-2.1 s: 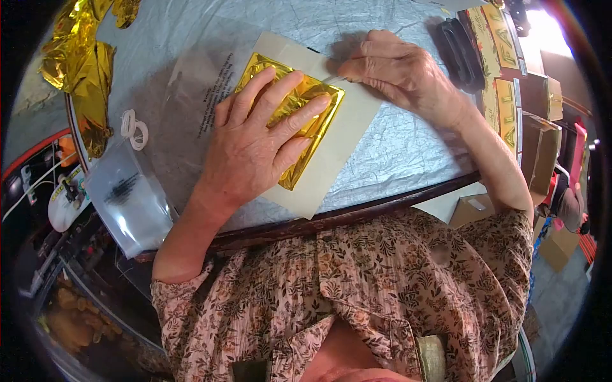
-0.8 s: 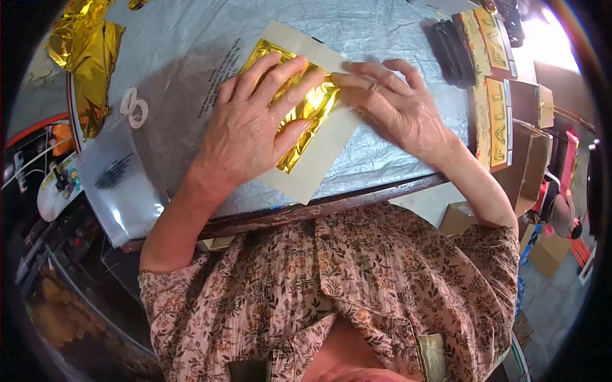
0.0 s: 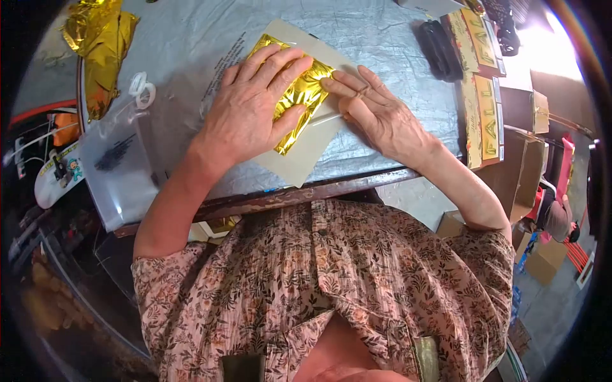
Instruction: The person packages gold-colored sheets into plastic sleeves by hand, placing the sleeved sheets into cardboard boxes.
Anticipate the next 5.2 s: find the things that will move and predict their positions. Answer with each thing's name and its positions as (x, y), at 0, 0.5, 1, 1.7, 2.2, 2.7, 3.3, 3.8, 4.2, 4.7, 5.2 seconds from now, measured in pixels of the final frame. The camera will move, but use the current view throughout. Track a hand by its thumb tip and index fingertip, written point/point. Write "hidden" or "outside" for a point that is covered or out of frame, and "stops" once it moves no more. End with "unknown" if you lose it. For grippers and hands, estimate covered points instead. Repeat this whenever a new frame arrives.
folded gold foil sheet on backing card: (283, 93) (278, 92) (283, 109) (289, 111) (290, 110) (291, 109) (289, 111) (286, 104) (288, 95) (287, 89) (289, 87)
thin clear plastic straw: (327, 118) (319, 121) (365, 104) (337, 89) (340, 83) (340, 85) (336, 92) (342, 77) (330, 69) (329, 60) (369, 77)
left hand: (295, 105)/(308, 62) (295, 97)/(311, 69) (283, 131)/(291, 95) (294, 133)/(302, 90) unknown
right hand: (348, 116)/(345, 104) (344, 116)/(340, 104) (395, 119)/(389, 104) (372, 109)/(364, 90) (381, 114)/(375, 91) (374, 109)/(364, 82) (367, 105)/(347, 84) (375, 98)/(371, 88) (359, 90)/(355, 71) (355, 74)/(354, 64) (398, 89)/(398, 79)

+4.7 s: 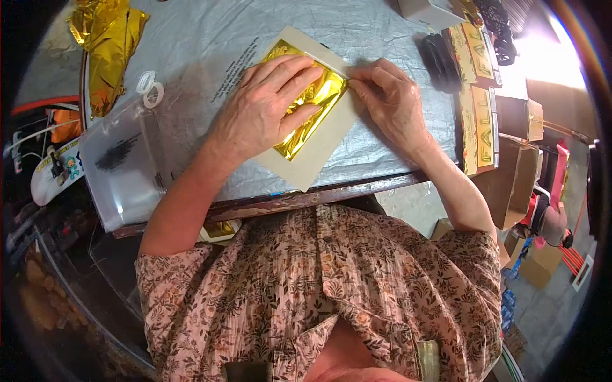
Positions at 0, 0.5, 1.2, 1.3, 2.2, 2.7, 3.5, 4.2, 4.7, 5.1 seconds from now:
folded gold foil sheet on backing card: (292, 97) (293, 95) (296, 94) (296, 95) (293, 71) (294, 49) (301, 47) (289, 36) (257, 56) (243, 73)
clear plastic sleeve with printed warning: (236, 72) (236, 72) (236, 72) (236, 72) (236, 72) (236, 72) (236, 72) (236, 72) (174, 61) (181, 73)
thin clear plastic straw: (333, 70) (371, 87) (344, 66) (340, 65) hidden hidden hidden hidden hidden hidden
left hand: (313, 108)/(317, 73) (313, 104)/(314, 67) (314, 105)/(313, 68) (315, 105)/(313, 68) (314, 65)/(300, 36) (304, 37)/(298, 21) (303, 32)/(299, 11) (156, 49)/(141, 30) (219, 51)/(250, 26) (226, 62)/(258, 33)
right hand: (359, 85)/(357, 74) (400, 100)/(399, 90) (360, 80)/(357, 67) (358, 81)/(354, 72) (383, 93)/(376, 85) (348, 42)/(366, 37) (332, 44)/(334, 48) (332, 48)/(330, 50) (321, 66)/(315, 58) (307, 86)/(300, 76)

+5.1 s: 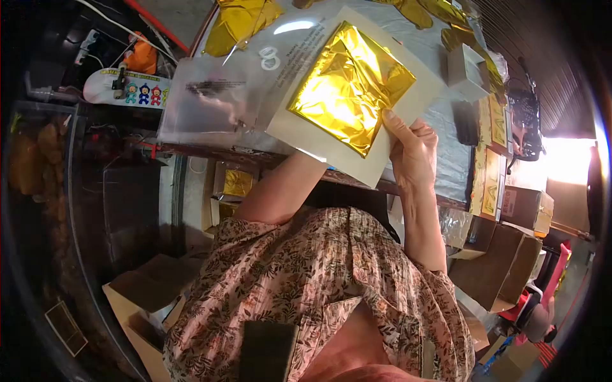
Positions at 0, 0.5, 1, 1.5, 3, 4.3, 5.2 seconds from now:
folded gold foil sheet on backing card: (352, 89) (342, 86) (332, 81) (351, 80) (398, 96) (380, 106) (384, 81)
clear plastic sleeve with printed warning: (301, 67) (309, 71) (315, 68) (342, 71) (404, 90) (384, 106) (392, 81)
left hand: (332, 77)/(359, 69) (355, 87)/(380, 81) (374, 93)/(402, 82) (374, 102)/(387, 89) (349, 76)/(351, 75) (397, 122)/(408, 118) (363, 76)/(374, 68)
right hand: (389, 114)/(384, 107) (378, 114)/(374, 109) (375, 112)/(369, 109) (389, 112)/(381, 105) (430, 125)/(424, 120) (416, 132)/(410, 125) (474, 120)/(470, 109)

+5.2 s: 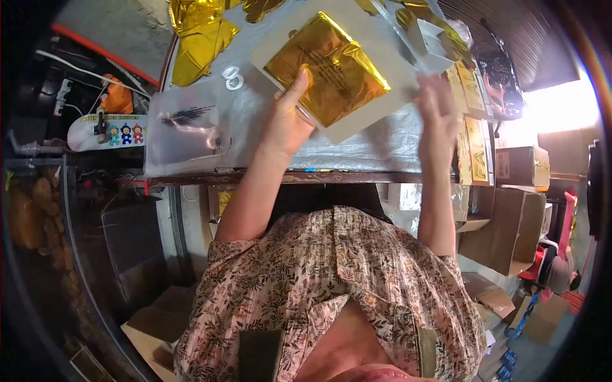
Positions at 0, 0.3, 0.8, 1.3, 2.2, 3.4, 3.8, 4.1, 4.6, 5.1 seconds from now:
folded gold foil sheet on backing card: (326, 71) (350, 87) (348, 104) (342, 97) (319, 114) (359, 115) (361, 120) (353, 114) (343, 110) (333, 93)
clear plastic sleeve with printed warning: (333, 69) (354, 81) (349, 94) (343, 88) (319, 103) (358, 106) (362, 112) (353, 107) (344, 102) (334, 88)
left hand: (303, 72)/(315, 61) (301, 87)/(310, 67) (327, 62)/(331, 63) (300, 54)/(311, 58) (281, 69)/(291, 65) (348, 58)/(357, 62) (346, 66)/(354, 66) (332, 60)/(339, 59) (317, 56)/(326, 55) (297, 45)/(310, 43)
right hand: (428, 86)/(424, 77) (406, 93)/(398, 87) (401, 79)/(392, 76) (392, 69)/(384, 62) (358, 74)/(351, 69) (357, 61)/(355, 53) (361, 63)/(364, 61) (346, 61)/(352, 56) (343, 29)/(348, 29) (471, 174)/(464, 179)

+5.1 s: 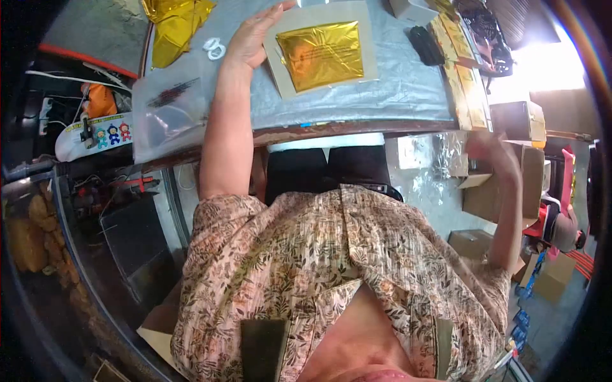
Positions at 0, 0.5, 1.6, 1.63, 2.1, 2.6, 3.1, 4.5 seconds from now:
folded gold foil sheet on backing card: (321, 55) (314, 65) (320, 74) (319, 75) (316, 73) (317, 73) (325, 67) (294, 58)
clear plastic sleeve with printed warning: (321, 50) (315, 59) (319, 67) (318, 67) (316, 70) (316, 71) (326, 65) (303, 58)
left hand: (275, 9)/(289, 7) (272, 15)/(289, 17) (280, 34)/(288, 31) (278, 35)/(287, 32) (270, 43)/(284, 34) (270, 43)/(282, 33) (257, 58)/(244, 50) (241, 48)/(268, 45)
right hand: (479, 136)/(472, 141) (429, 204)/(428, 167) (345, 30)/(343, 29) (344, 31)/(343, 29) (346, 37)/(342, 31) (349, 40)/(341, 32) (362, 26)/(364, 27) (351, 56)/(350, 61)

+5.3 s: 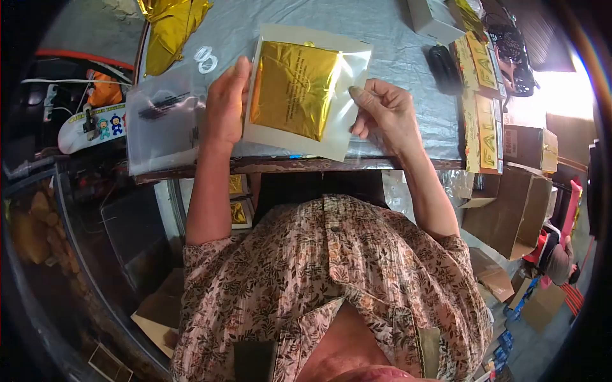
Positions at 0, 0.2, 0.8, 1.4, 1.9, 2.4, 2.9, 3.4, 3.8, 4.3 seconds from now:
folded gold foil sheet on backing card: (295, 89) (295, 90) (290, 85) (297, 85) (300, 84) (316, 75) (315, 75) (302, 99) (307, 102) (309, 105)
clear plastic sleeve with printed warning: (307, 91) (308, 92) (303, 88) (309, 87) (312, 82) (324, 79) (323, 77) (313, 98) (318, 101) (321, 104)
left hand: (248, 63)/(262, 71) (252, 61)/(261, 76) (257, 29)/(268, 41) (258, 30)/(272, 37) (240, 21)/(266, 22) (263, 55)/(277, 63) (267, 65)/(281, 67) (270, 26)/(294, 33) (266, 33)/(285, 38) (270, 32)/(286, 38)
right hand: (353, 89)/(351, 101) (355, 92)/(354, 106) (345, 86)/(343, 99) (355, 91)/(348, 105) (371, 99)/(359, 91) (379, 78)/(367, 87) (377, 81)/(372, 101) (365, 95)/(361, 113) (370, 90)/(365, 107) (379, 76)/(371, 92)

